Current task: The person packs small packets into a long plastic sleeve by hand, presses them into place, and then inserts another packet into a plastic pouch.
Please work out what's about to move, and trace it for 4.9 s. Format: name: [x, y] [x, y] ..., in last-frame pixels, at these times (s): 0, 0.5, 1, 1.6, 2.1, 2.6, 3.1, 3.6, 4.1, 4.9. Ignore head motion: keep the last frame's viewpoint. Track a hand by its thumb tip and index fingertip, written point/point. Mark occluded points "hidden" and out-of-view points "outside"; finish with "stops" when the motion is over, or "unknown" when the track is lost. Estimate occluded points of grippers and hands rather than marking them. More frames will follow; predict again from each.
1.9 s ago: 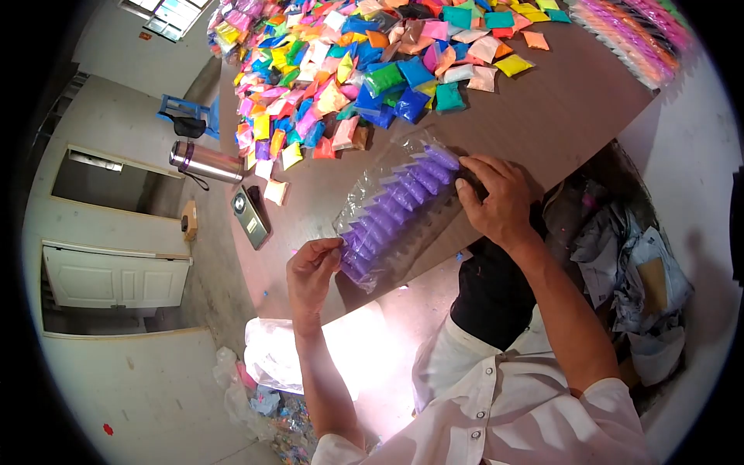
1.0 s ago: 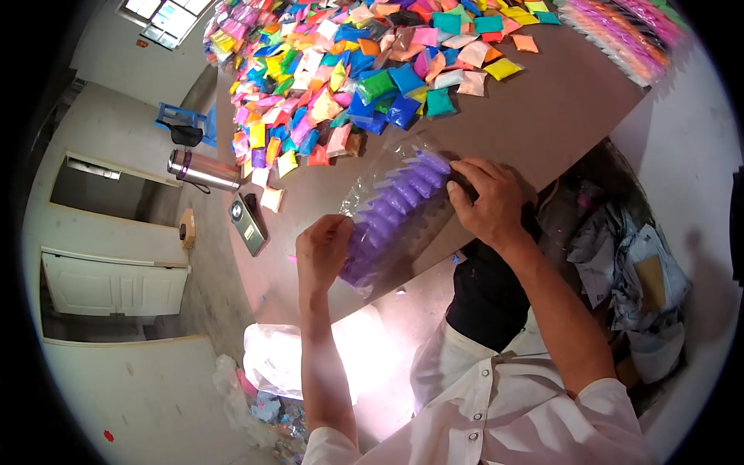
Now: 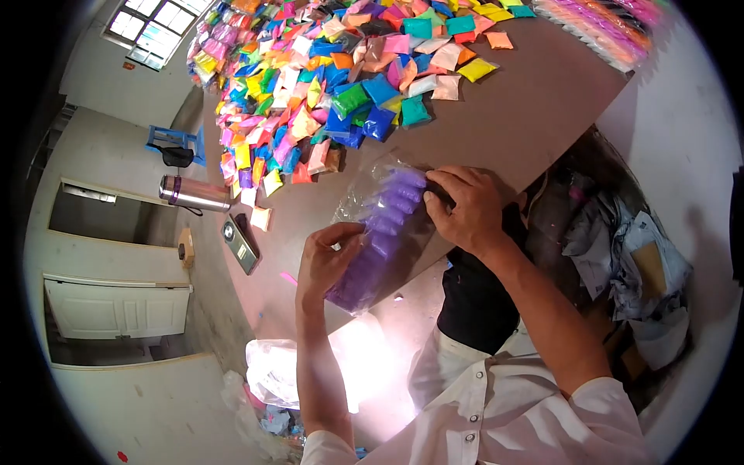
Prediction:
clear plastic sleeve of purple packets: [377, 236] [380, 234] [386, 232] [389, 231] [383, 235] [375, 247] [370, 246] [359, 239] stops
left hand: [361, 236]/[362, 229] [374, 203]/[371, 203] [385, 192]/[382, 191] [394, 174]/[398, 173] [338, 247]/[333, 245] [304, 276]/[296, 268] [314, 255]/[310, 245] [303, 234]/[299, 227] [304, 232]/[303, 227] [306, 231]/[306, 225]
right hand: [431, 195]/[432, 176] [432, 196]/[431, 177] [434, 196]/[431, 174] [433, 192]/[431, 173] [433, 192]/[431, 176] [430, 193]/[428, 176] [338, 276]/[327, 272] [313, 256]/[310, 251] [317, 263]/[321, 260] [330, 263]/[324, 252]

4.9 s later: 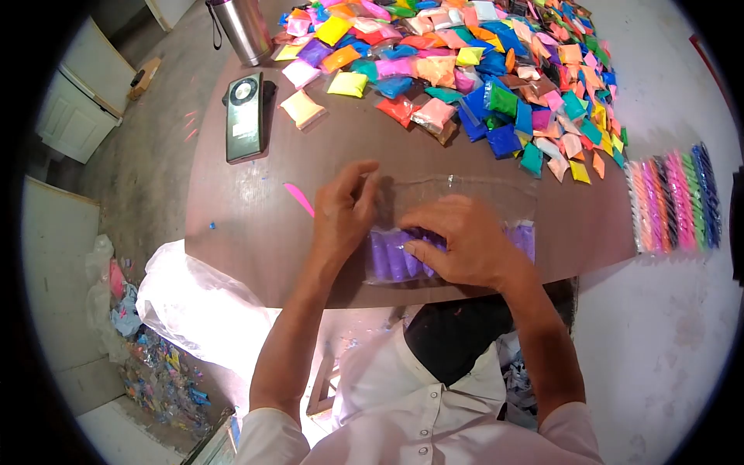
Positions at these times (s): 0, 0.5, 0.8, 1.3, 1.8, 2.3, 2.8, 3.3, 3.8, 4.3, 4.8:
clear plastic sleeve of purple packets: [451, 246] [452, 250] [453, 251] [453, 252] [454, 253] [451, 252] [449, 250] [469, 253] stops
left hand: [375, 177]/[371, 167] [376, 177]/[374, 168] [376, 177]/[374, 167] [376, 177]/[374, 167] [376, 176]/[373, 165] [376, 176]/[373, 166] [373, 175]/[370, 168] [418, 226]/[410, 202] [437, 246]/[429, 231] [443, 242]/[442, 232] [462, 240]/[452, 236]
right hand: [411, 245]/[409, 226] [437, 240]/[435, 226] [436, 248]/[433, 238] [451, 252]/[449, 239] [468, 253]/[468, 241] [503, 248]/[505, 232] [492, 249]/[497, 231] [490, 245]/[487, 243] [494, 243]/[490, 243] stops

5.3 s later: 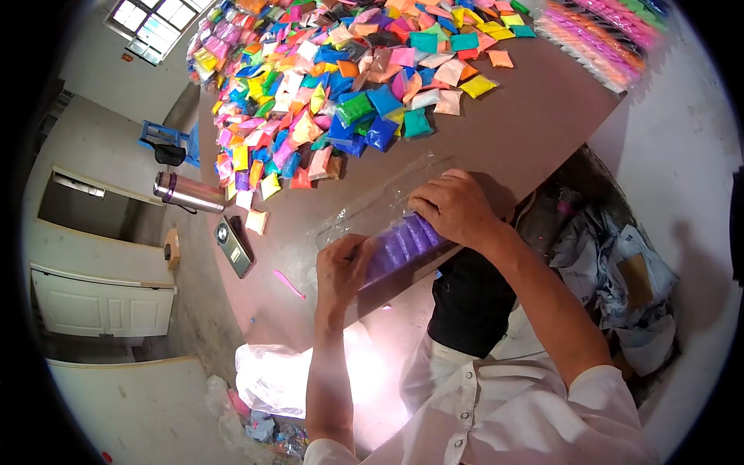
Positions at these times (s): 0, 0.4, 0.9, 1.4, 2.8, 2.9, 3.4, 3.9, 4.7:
left hand: [373, 242]/[370, 244] [374, 242]/[370, 244] [373, 241]/[370, 244] [359, 232]/[358, 233] [354, 292]/[356, 278] [361, 295]/[357, 279] [365, 295]/[356, 277] [374, 293]/[359, 258] [363, 288]/[354, 259]
right hand: [415, 204]/[417, 202] [415, 203]/[416, 202] [400, 230]/[395, 223] [382, 285]/[378, 250] [390, 280]/[383, 253] [394, 278]/[387, 254] [443, 204]/[434, 186] [435, 200]/[432, 193] [433, 248]/[430, 221]

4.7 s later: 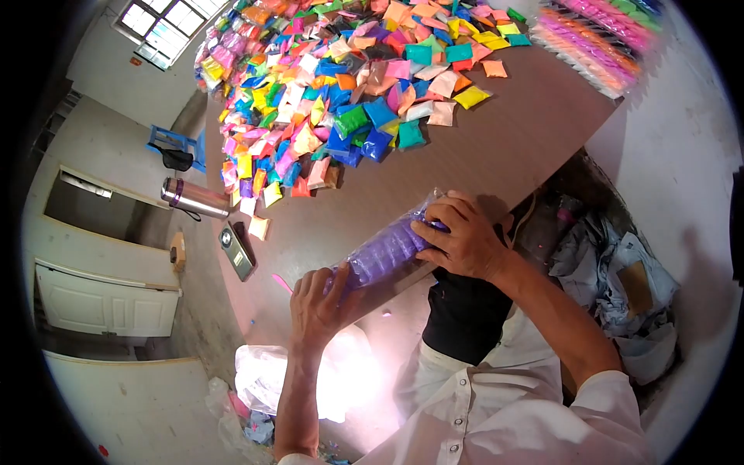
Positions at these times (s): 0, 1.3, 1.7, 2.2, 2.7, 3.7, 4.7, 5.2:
clear plastic sleeve of purple packets: [387, 248] [401, 242] [518, 155] [564, 95] [569, 86] [552, 62] [560, 70] [560, 70]
small yellow packet: hidden hidden hidden hidden hidden [493, 27] [457, 25] [348, 52]
left hand: [356, 292]/[347, 265] [331, 271]/[331, 252] [451, 135]/[448, 121] [533, 43]/[519, 41] [543, 108]/[541, 90] [530, 109]/[526, 98] [530, 109]/[525, 98] [532, 120]/[526, 106]
right hand: [422, 255]/[418, 229] [477, 250]/[472, 222] [578, 182]/[586, 156] [610, 110]/[609, 117] [611, 101]/[610, 116] [575, 96]/[577, 78] [460, 34]/[454, 23] [360, 47]/[349, 35]

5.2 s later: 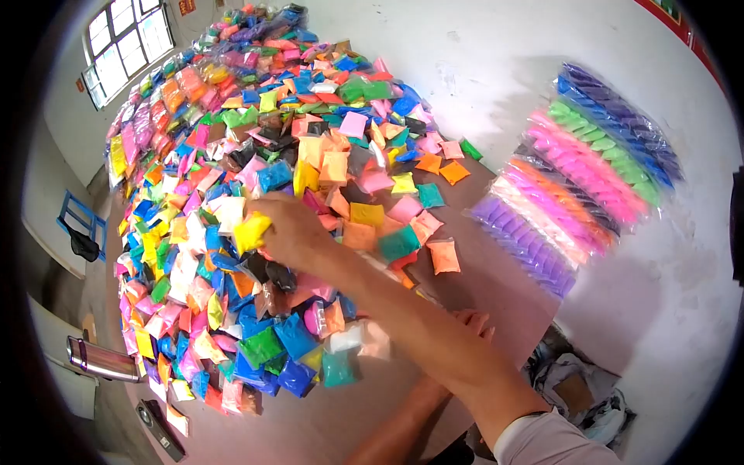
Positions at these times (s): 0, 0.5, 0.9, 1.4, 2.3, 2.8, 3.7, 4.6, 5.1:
small yellow packet: [251, 230] [400, 203] [271, 204] [291, 227] [414, 199] [280, 191] [315, 265] [358, 458] outside
left hand: [486, 331]/[480, 313] [484, 338]/[484, 315] [483, 333]/[481, 317] [487, 328]/[484, 315] [486, 332]/[484, 313] [485, 326]/[481, 315] [486, 333]/[480, 314] outside/[363, 461] outside
right hand: [267, 231]/[253, 205] [405, 209]/[404, 191] [280, 217]/[266, 201] [304, 245]/[290, 221] [409, 207]/[411, 195] [286, 203]/[282, 185] [333, 275]/[308, 246] [364, 463]/[363, 445] outside/[351, 464]

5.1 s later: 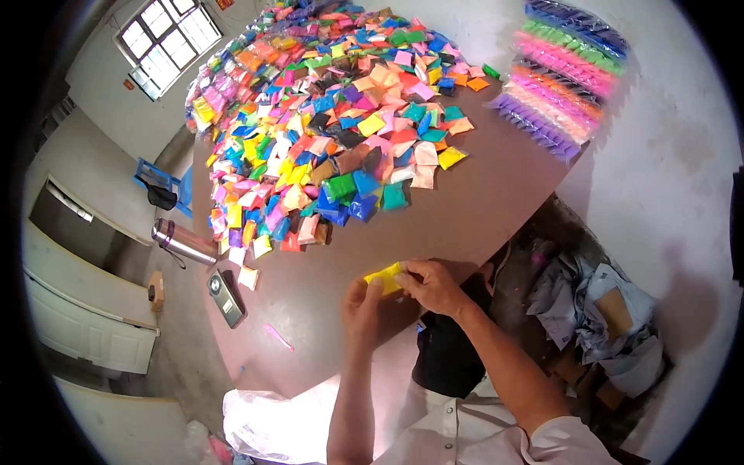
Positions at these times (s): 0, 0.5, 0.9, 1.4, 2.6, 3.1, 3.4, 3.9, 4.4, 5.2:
small yellow packet: [385, 279] [392, 294] [384, 290] [385, 298] [391, 278] [396, 277] [393, 279] [391, 290] [390, 295] [396, 274]

